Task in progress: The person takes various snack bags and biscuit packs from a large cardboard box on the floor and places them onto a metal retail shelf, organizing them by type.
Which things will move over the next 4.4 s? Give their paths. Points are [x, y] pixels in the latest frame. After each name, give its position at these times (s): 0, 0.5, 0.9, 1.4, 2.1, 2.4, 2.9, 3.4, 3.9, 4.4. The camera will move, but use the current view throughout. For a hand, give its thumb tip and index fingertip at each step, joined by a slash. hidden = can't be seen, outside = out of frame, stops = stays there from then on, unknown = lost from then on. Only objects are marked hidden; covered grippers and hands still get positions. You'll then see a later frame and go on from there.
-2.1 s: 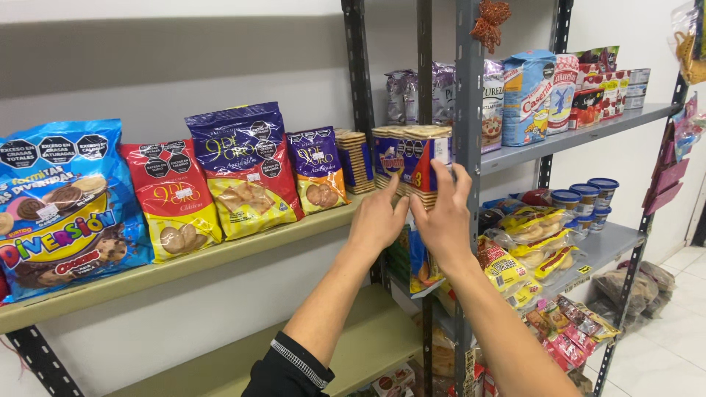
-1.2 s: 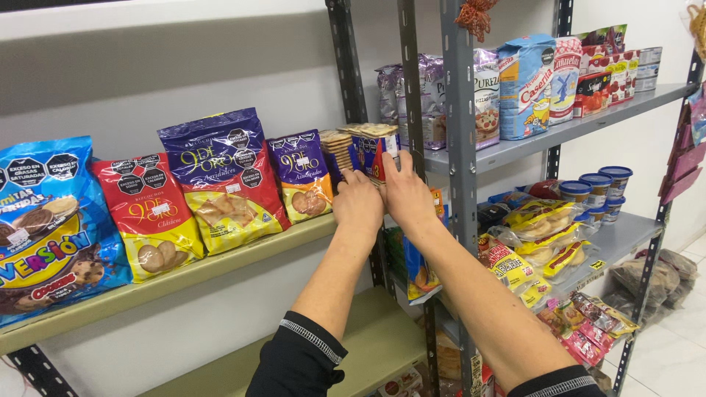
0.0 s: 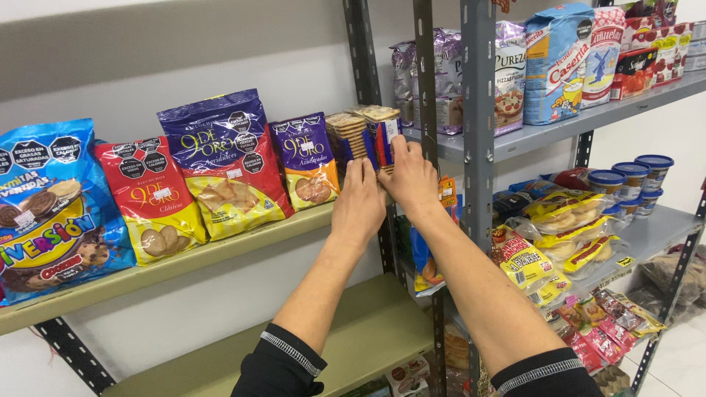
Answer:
blue-wrapped cracker pack: [379, 136] [383, 136] [395, 165] stops
left hand: [375, 190]/[365, 160] [380, 195]/[371, 164] [475, 289]/[467, 249] outside outside outside outside outside outside outside
right hand: [385, 174]/[394, 152] [388, 175]/[397, 155] [540, 239]/[546, 242] outside outside outside outside outside outside outside

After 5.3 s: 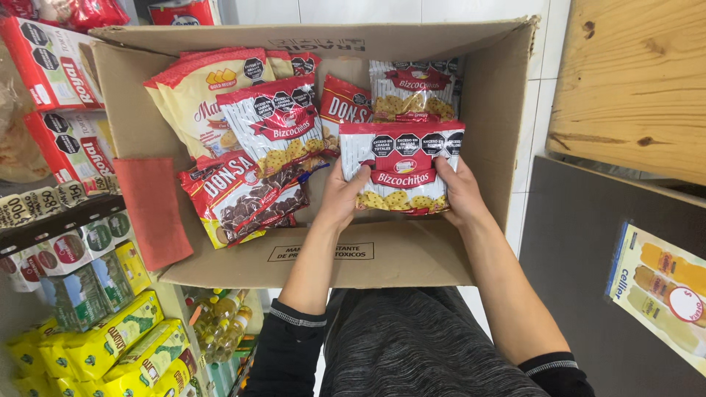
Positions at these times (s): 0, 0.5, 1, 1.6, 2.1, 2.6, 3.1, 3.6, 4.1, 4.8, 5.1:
red and white Bizcochitos bag: [402, 168] [414, 153] [251, 183] outside outside outside outside outside outside outside hidden
left hand: [370, 165]/[361, 149] [384, 148]/[373, 149] [171, 136]/[210, 143] outside outside outside outside outside outside [179, 390]/[178, 394] [249, 300]/[246, 296]
right hand: [436, 156]/[432, 150] [475, 129]/[448, 114] [331, 77]/[325, 62] outside outside outside outside outside outside outside outside

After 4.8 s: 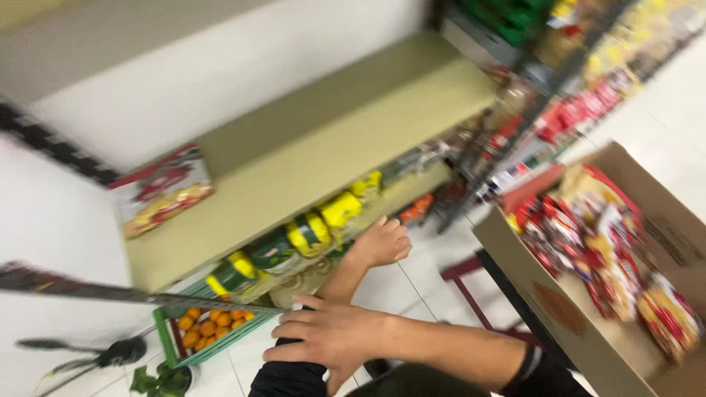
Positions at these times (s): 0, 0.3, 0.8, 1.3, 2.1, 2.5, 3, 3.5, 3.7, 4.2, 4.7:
red and white Bizcochitos bag: [669, 314] [669, 314] [669, 314] [684, 312] outside outside outside outside outside outside outside
left hand: [407, 245]/[398, 245] [466, 268]/[458, 265] outside outside [653, 322]/[648, 302] [642, 325]/[638, 292] [627, 295]/[620, 305] [657, 305]/[650, 315] [695, 307]/[681, 312] outside outside
right hand: [329, 396]/[269, 361] [393, 372]/[369, 365] [546, 275]/[550, 278] [663, 326]/[674, 327] outside outside outside outside outside outside outside

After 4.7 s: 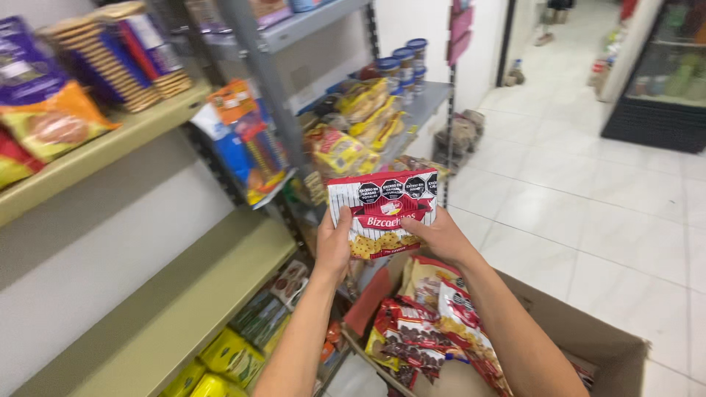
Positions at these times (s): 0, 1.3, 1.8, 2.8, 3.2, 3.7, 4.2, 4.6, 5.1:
red and white Bizcochitos bag: [383, 214] outside outside outside stops
red and white Bizcochitos bag: [549, 361] [549, 361] [549, 361] [549, 361] [549, 361] [552, 372] [540, 383] [549, 365] [549, 375]
left hand: [349, 207]/[351, 197] outside outside outside/[280, 394] [460, 387]/[459, 382] [534, 384]/[516, 360] [528, 370]/[515, 369] [526, 349]/[507, 345] [522, 352]/[509, 358]
right hand: [397, 220]/[395, 204] outside outside [354, 367]/[356, 361] [525, 372]/[531, 372] [545, 391]/[565, 393] [553, 389]/outside [583, 357]/[576, 380] [575, 365]/[571, 380]

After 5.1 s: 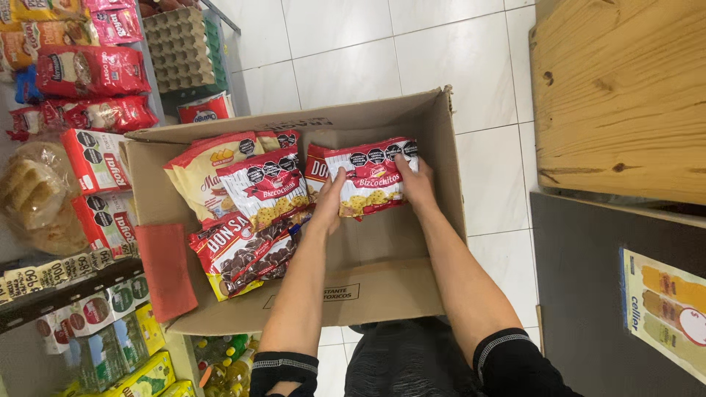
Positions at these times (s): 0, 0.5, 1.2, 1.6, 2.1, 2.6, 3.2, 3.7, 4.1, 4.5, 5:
red and white Bizcochitos bag: [372, 176] [370, 178] [351, 126] [329, 91] [226, 124] outside outside outside outside outside outside
left hand: [342, 171]/[341, 174] [340, 172]/[346, 177] [303, 126]/[309, 126] [280, 86]/[288, 85] [168, 121]/[189, 119] outside outside outside outside outside outside
right hand: [386, 154]/[392, 163] [383, 155]/[389, 166] [386, 106]/[381, 99] [349, 84]/[353, 85] [259, 135]/[258, 81] outside outside outside outside outside outside

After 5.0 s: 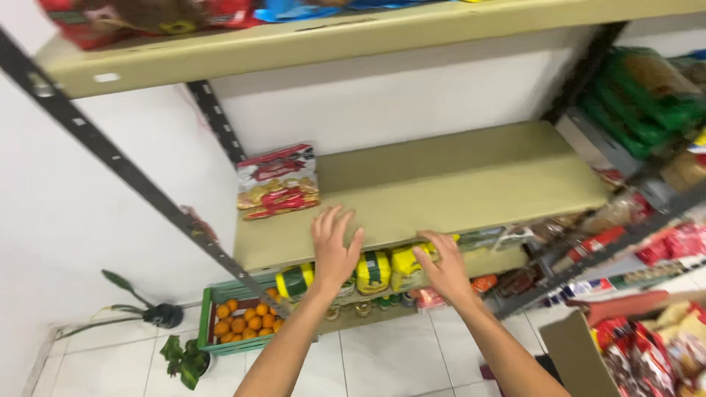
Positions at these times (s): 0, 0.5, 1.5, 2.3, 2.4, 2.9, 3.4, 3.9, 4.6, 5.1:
red Don Satur biscuit bag: outside outside outside outside outside outside outside outside outside [681, 180]
left hand: [360, 228]/[352, 212] [625, 377]/[626, 373] outside outside outside outside outside outside outside [676, 168]/[657, 175]
right hand: [417, 248]/[418, 233] outside outside outside outside outside outside outside outside outside

